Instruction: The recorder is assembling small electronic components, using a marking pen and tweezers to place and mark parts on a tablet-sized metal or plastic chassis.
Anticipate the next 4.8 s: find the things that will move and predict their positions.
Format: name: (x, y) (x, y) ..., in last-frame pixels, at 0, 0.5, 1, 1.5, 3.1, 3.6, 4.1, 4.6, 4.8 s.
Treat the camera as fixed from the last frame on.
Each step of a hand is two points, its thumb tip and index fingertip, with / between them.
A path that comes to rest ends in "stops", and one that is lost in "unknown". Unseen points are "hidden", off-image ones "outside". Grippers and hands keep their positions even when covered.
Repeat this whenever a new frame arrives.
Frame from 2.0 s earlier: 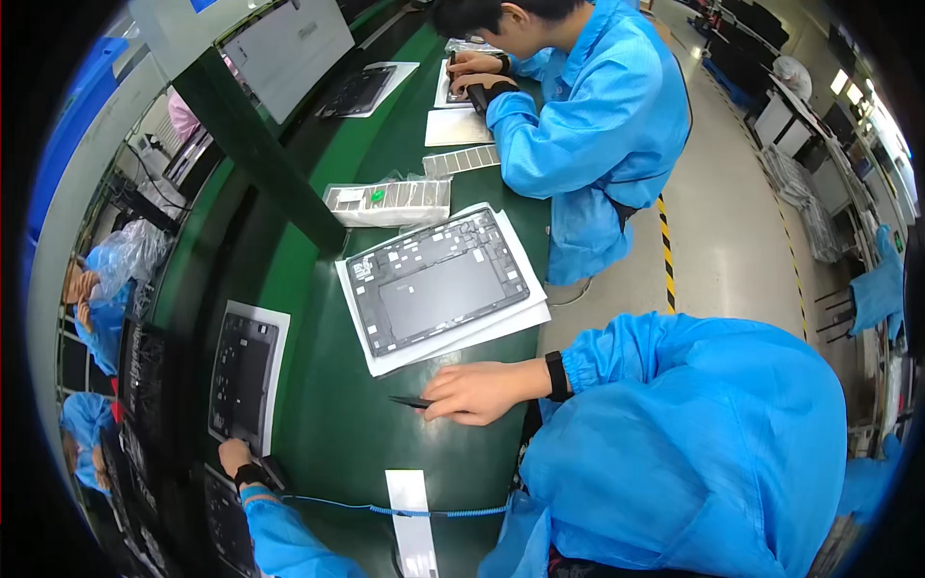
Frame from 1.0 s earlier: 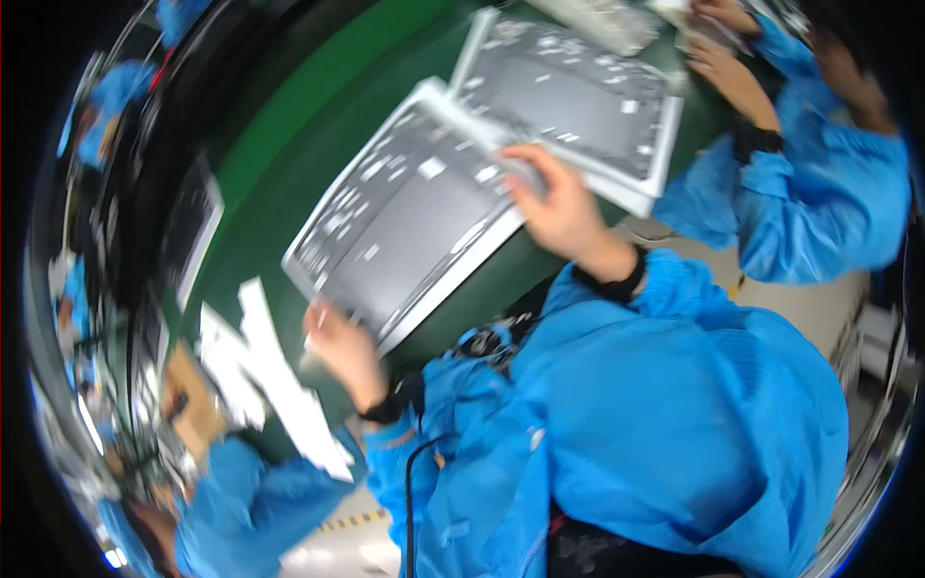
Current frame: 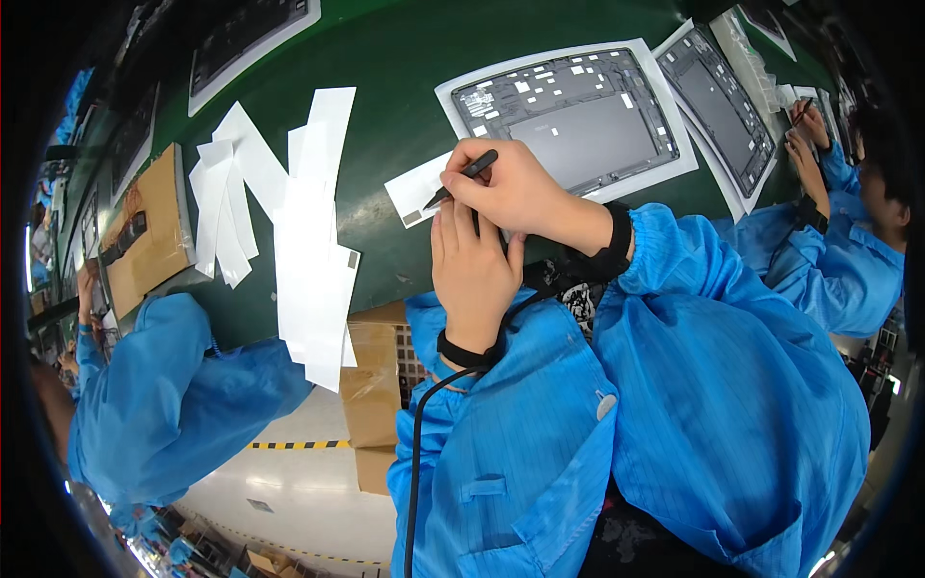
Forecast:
black tweezers: (462, 178) (462, 179) (544, 94) (524, 114) (491, 169) (459, 188) (557, 154) (551, 183) (549, 184)
left hand: (510, 229)/(482, 197) (511, 231)/(480, 198) (506, 219)/(477, 185) (485, 178)/(472, 179) (495, 228)/(463, 187) (496, 235)/(471, 201) (492, 230)/(466, 191) stops
right hand: (444, 182)/(450, 186) (447, 180)/(451, 183) (533, 80)/(524, 75) (512, 106)/(510, 109) (481, 169)/(472, 173) (446, 193)/(442, 198) (546, 142)/(530, 137) (546, 179)/(539, 180) (543, 180)/(537, 183)

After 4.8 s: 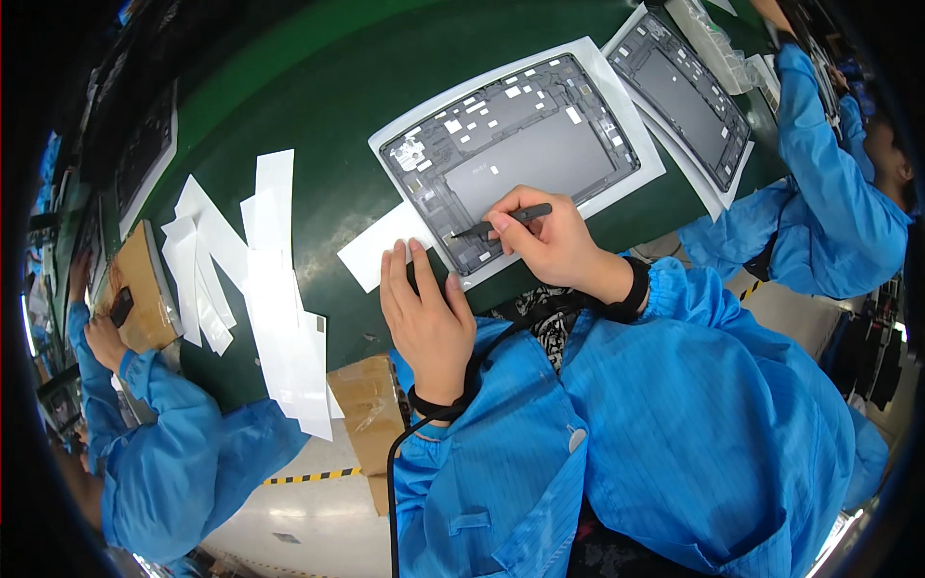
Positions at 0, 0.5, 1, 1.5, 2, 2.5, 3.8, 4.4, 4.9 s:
black tweezers: (502, 221) (509, 226) (754, 145) (752, 124) (749, 109) (747, 97) (827, 318) (545, 197) (525, 208)
strip of grey adhesive pads: hidden hidden hidden hidden (715, 49) (719, 47) (816, 274) (342, 267) (333, 260)
left hand: (445, 275)/(415, 243) (442, 236)/(421, 237) (435, 187)/(407, 198) (706, 61)/(694, 48) (705, 79)/(710, 54) (725, 98)/(717, 65) (775, 168)/(733, 155) (286, 342)/(275, 327) (289, 306)/(285, 298)
right hand: (494, 219)/(490, 221) (491, 230)/(491, 228) (743, 123)/(732, 126) (715, 74)/(708, 91) (727, 81)/(718, 85) (733, 86)/(727, 95) (824, 321)/(830, 295) (524, 205)/(540, 190) (495, 255)/(500, 244)

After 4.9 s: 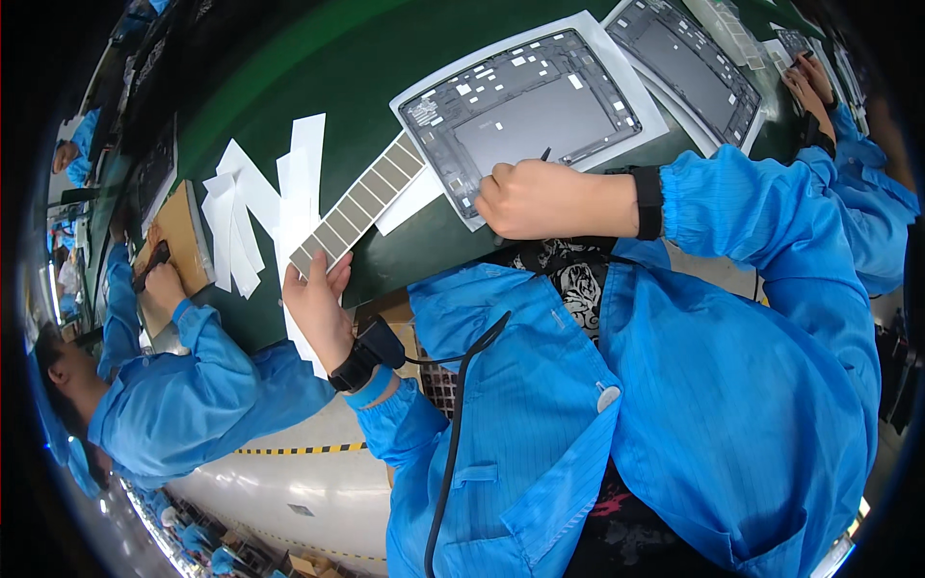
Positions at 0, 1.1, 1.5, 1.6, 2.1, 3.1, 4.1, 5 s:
black tweezers: (538, 165) (506, 202) (509, 206) (509, 207) (503, 208) (295, 217) hidden (275, 159)
nearly empty white sticker backing strip: (410, 201) (396, 191) (309, 269) (309, 269) hidden hidden hidden hidden
strip of grey adhesive pads: (357, 205) (373, 175) stops
bunch of empty white backing strips: (272, 224) (272, 224) (272, 224) (272, 224) (262, 214) (248, 230) (257, 246) (249, 243)
left hand: (314, 251)/(312, 246) (341, 177)/(337, 149) (307, 314)/(266, 318) (321, 300)/(268, 294) (298, 248)/(264, 259) (233, 207)/(224, 235) (291, 336)/(295, 328) (256, 259)/(237, 268)
right hand: (510, 209)/(514, 197) (511, 192)/(508, 188) (513, 193)/(512, 188) (513, 193)/(511, 188) (510, 192)/(508, 187) (319, 236)/(282, 210) (279, 145)/(272, 119) (286, 186)/(272, 161)

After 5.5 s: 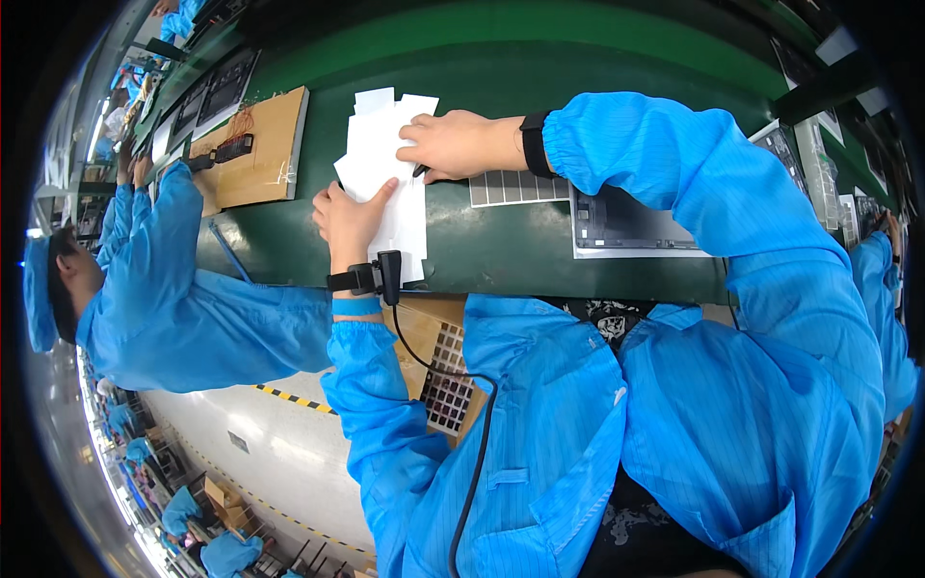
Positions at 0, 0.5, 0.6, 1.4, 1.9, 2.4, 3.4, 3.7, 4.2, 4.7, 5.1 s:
black tweezers: (422, 165) (413, 121) (406, 118) (390, 131) hidden hidden (523, 161) (522, 161) (522, 159) (527, 162) (628, 205)
bunch of empty white backing strips: (387, 181) (402, 167) (399, 168) (398, 173) (399, 173) (396, 183) (400, 162) stops
left hand: (392, 184)/(332, 182) (428, 200)/(369, 171) (419, 200)/(368, 172) (405, 222)/(361, 204) (393, 260)/(343, 260) (395, 244)/(381, 259) (533, 231)/(523, 194) (532, 231)/(522, 195) unknown
right hand: (430, 181)/(412, 157) (428, 147)/(392, 121) (427, 144)/(380, 119) (430, 129)/(384, 134) (405, 89)/(376, 73) (404, 103)/(408, 99) (508, 162)/(506, 165) (509, 163)/(506, 166) (507, 164)/(502, 168) (515, 160)/(510, 156) (622, 198)/(619, 196)

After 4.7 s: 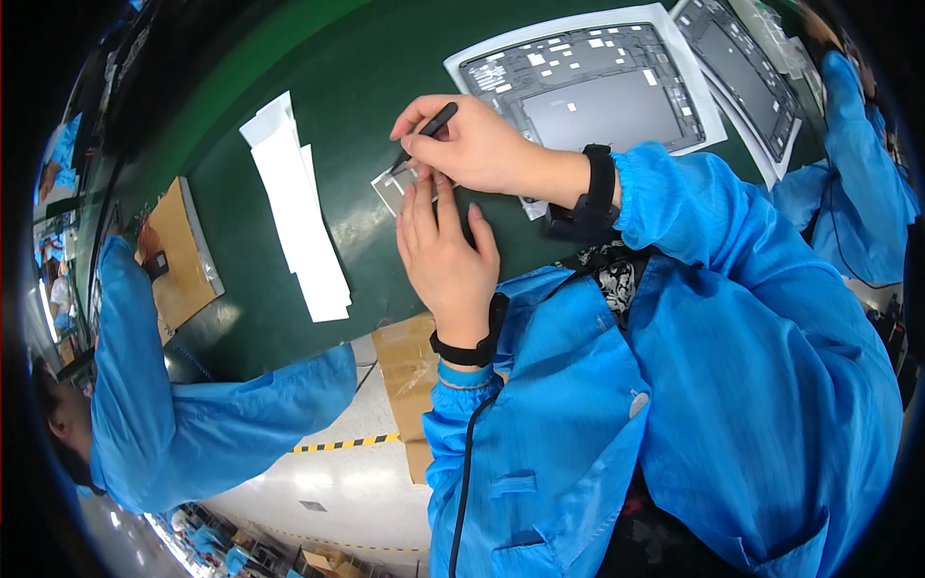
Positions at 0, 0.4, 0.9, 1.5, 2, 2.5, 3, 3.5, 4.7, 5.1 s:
black tweezers: (423, 137) (566, 133) (688, 73) (710, 108) (711, 109) (711, 111) (752, 99) (695, 107) (676, 121) (682, 121)
grey tablet chassis on white foam sheet: (587, 101) (587, 101) (587, 101) (587, 101) (587, 101) (587, 101) (587, 101) (580, 96) outside outside
left hand: (468, 211)/(440, 179) (491, 195)/(478, 191) (501, 158)/(490, 169) (658, 139)/(649, 135) (660, 141)/(652, 131) (687, 154)/(674, 115) (668, 136)/(642, 104) (459, 130)/(444, 150) outside outside
right hand: (409, 143)/(403, 140) (555, 128)/(551, 126) (682, 65)/(675, 60) (702, 103)/(698, 98) (702, 106)/(703, 102) (703, 108)/(704, 102) (742, 93)/(732, 81) (681, 117)/(683, 101) (674, 137)/(676, 113) (675, 136)/(679, 116)

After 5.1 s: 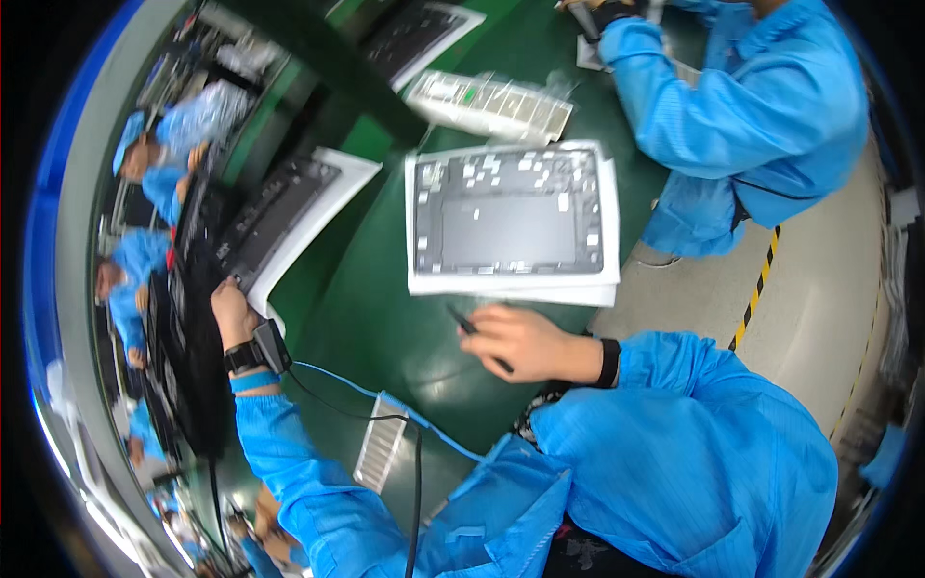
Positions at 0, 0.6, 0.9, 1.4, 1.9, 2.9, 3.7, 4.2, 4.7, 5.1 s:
black tweezers: (480, 340) (465, 303) (471, 320) (365, 465) (370, 462) (412, 428) (416, 430) (392, 440) (374, 460) (377, 460)
grey tablet chassis on white foam sheet: (282, 220) (400, 389) (396, 398) (389, 406) stops
left hand: (236, 283)/(242, 280) (388, 451)/(362, 437) (403, 462)/(369, 454) (422, 464)/(398, 459) (428, 463)/(405, 457) (419, 469)/(402, 456) (420, 468)/(398, 457) (431, 454)/(403, 449) (431, 462)/(401, 456) (431, 461)/(402, 456)
right hand: (484, 356)/(467, 348) (463, 329)/(453, 312) (472, 334)/(460, 322) (362, 473)/(365, 466) (366, 471)/(373, 465) (404, 431)/(401, 427) (407, 435)/(409, 432) (377, 445)/(385, 442) (370, 468)/(374, 464) (374, 468)/(380, 463)

